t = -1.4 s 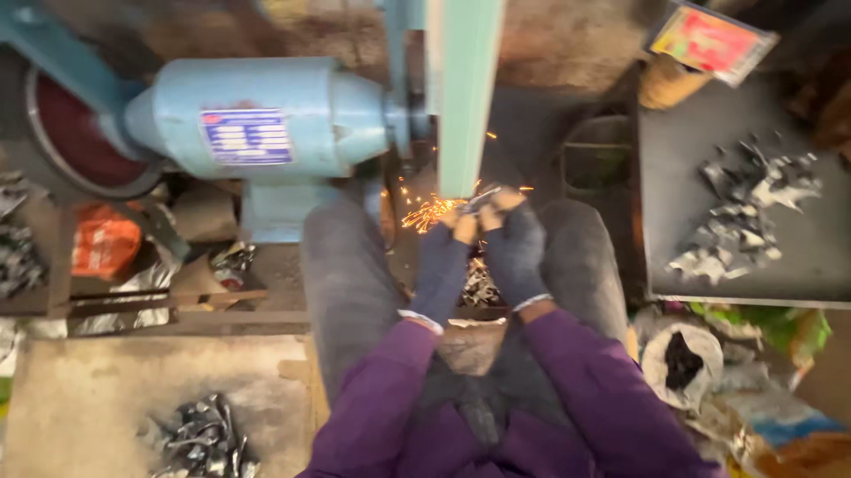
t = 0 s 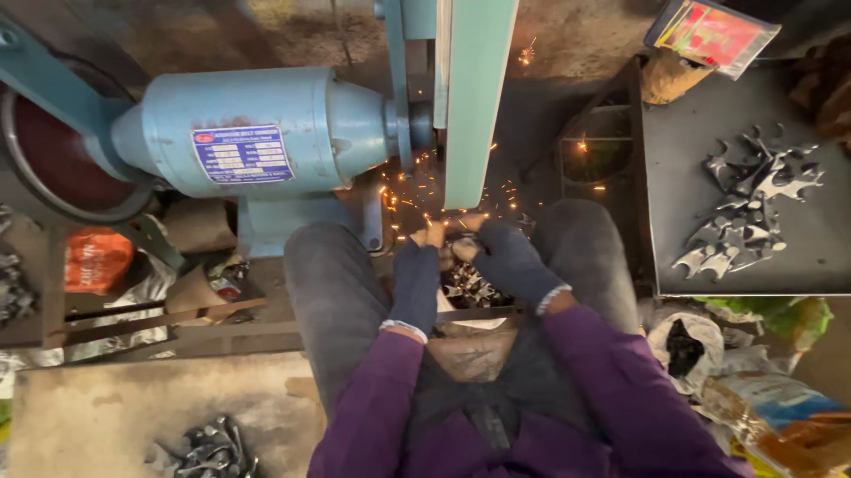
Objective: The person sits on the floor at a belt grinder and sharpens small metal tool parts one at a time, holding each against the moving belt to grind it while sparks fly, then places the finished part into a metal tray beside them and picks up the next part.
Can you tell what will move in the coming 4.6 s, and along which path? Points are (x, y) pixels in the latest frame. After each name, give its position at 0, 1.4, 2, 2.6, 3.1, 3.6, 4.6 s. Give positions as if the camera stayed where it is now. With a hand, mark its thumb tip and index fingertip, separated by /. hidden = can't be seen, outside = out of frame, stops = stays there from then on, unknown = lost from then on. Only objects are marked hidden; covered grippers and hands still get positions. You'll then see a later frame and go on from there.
small forked metal tool part: (455, 232) (472, 217) (466, 223) (461, 229) (461, 219) (467, 242) (461, 216)
left hand: (436, 231)/(440, 232) (461, 221)/(465, 214) (423, 220)/(421, 237) (461, 249)/(461, 243) (444, 224)/(457, 221) (453, 237)/(472, 247) (456, 223)/(457, 220)
right hand: (461, 243)/(464, 238) (487, 222)/(484, 221) (439, 222)/(444, 224) (461, 260)/(457, 227) (453, 236)/(445, 217) (457, 262)/(447, 229) (470, 227)/(468, 220)

